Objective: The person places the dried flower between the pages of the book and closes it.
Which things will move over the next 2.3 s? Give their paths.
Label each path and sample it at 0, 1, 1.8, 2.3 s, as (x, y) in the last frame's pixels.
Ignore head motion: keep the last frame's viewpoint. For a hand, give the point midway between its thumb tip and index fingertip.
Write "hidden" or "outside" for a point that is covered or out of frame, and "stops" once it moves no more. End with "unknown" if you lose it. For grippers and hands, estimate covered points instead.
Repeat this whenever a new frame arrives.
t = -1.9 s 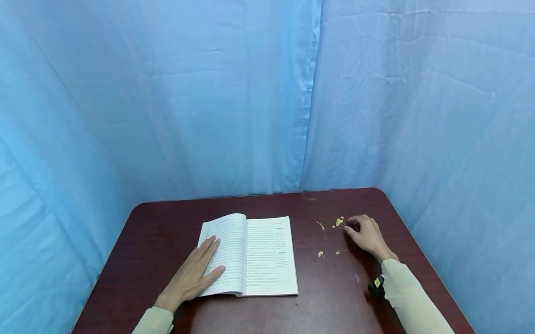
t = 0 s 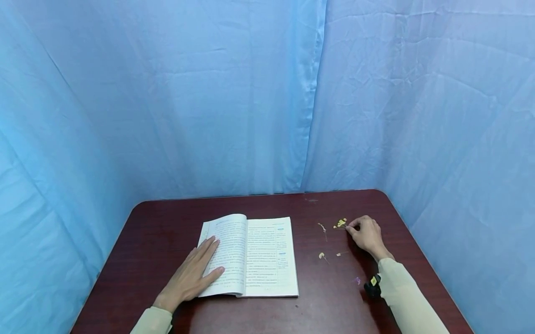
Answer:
yellow dried flower cluster: (341, 223) (342, 221) (338, 216) (312, 215)
right hand: (351, 228) (351, 229) (348, 225) (323, 222)

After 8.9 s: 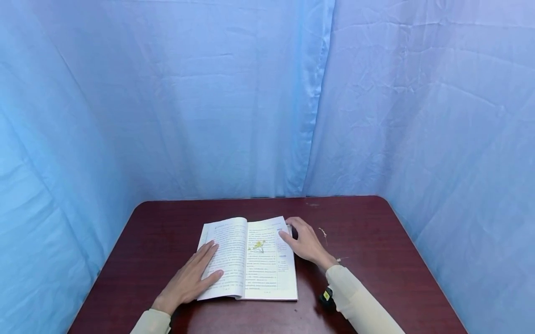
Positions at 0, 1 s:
right hand: (286, 226) (281, 239)

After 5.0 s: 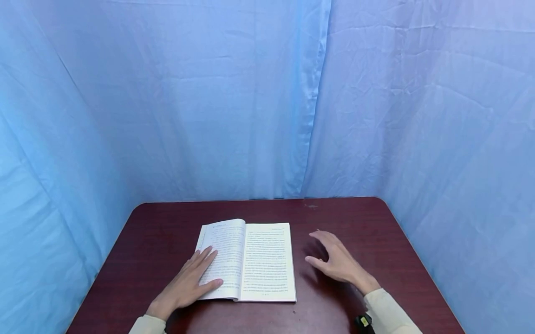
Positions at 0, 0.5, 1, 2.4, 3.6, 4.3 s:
thin curved dried flower sprig: hidden (321, 233) (321, 233) (321, 236) (316, 235) (286, 240)
right hand: (312, 244) (330, 237) (329, 239) (335, 242) (332, 240) (303, 245)

